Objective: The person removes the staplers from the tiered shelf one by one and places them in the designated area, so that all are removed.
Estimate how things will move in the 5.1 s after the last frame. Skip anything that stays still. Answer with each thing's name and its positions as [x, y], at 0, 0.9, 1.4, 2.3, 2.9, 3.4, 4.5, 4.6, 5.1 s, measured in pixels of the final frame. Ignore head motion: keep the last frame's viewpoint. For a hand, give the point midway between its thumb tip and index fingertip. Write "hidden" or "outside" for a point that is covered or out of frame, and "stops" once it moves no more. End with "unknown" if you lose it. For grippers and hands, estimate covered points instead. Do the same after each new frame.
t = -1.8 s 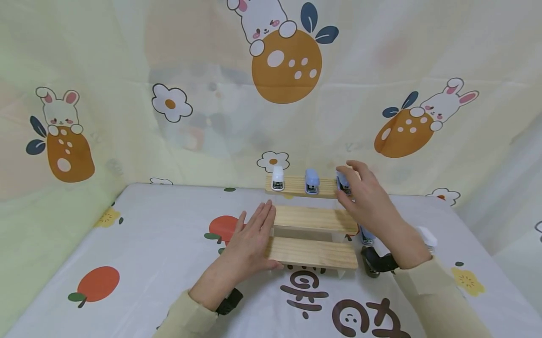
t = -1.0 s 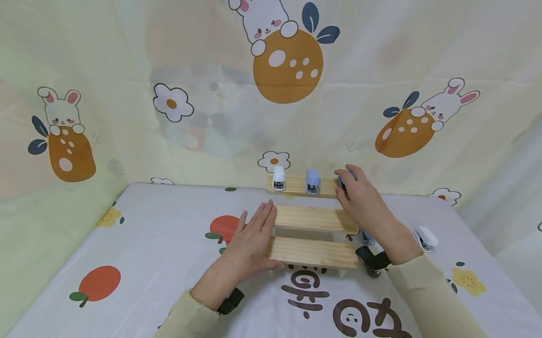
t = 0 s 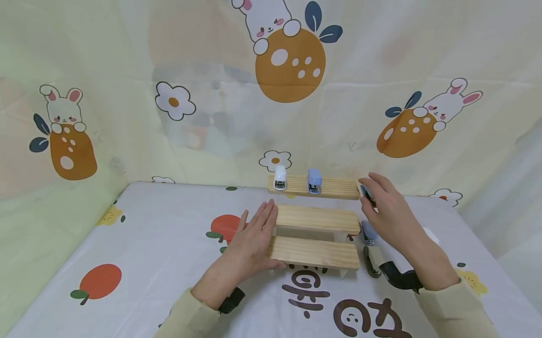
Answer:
blue mini stapler: [368, 194] [397, 225] [405, 233] [404, 252] [404, 256] [404, 258] [404, 262] stops
right hand: [367, 190] [393, 219] [398, 229] [397, 252] [397, 258] [398, 260] [378, 213] [375, 210] [352, 194]

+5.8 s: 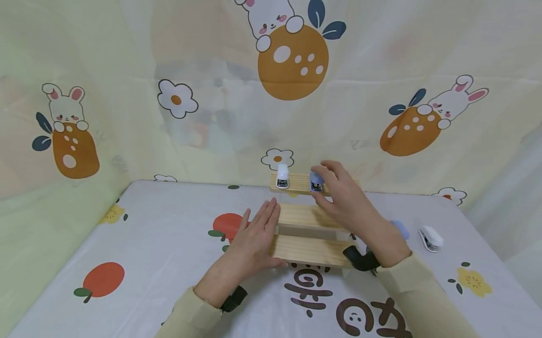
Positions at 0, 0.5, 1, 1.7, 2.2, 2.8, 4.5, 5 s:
blue mini stapler: [317, 180] [315, 181] [317, 183] [328, 185] [354, 198] [391, 221] [443, 255] [443, 261]
right hand: [320, 182] [317, 180] [321, 181] [331, 184] [353, 196] [387, 218] [433, 252] [435, 259]

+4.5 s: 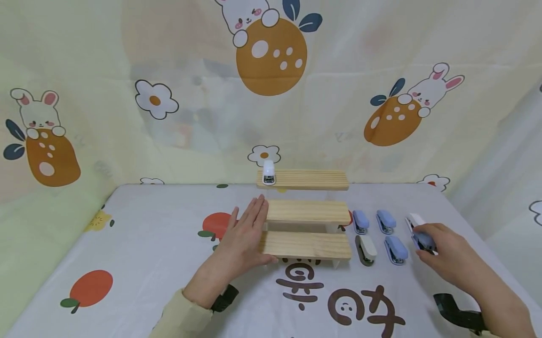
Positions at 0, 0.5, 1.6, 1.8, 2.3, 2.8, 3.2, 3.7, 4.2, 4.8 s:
right hand: [419, 239] [421, 246] [400, 225] [389, 215] [360, 192] [330, 184] [310, 181] [286, 174] [269, 173] [271, 173]

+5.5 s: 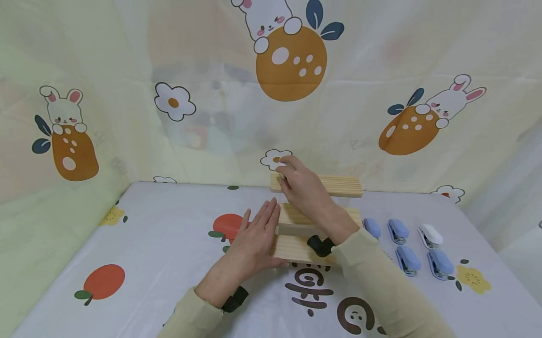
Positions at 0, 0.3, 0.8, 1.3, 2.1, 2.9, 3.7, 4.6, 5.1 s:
white mini stapler: [283, 177] [289, 175] [298, 174] [313, 180] [338, 198] [369, 217] [391, 234] [383, 263] hidden
right hand: [287, 175] [293, 174] [301, 176] [314, 182] [335, 200] [364, 220] [388, 239] [380, 268] unknown

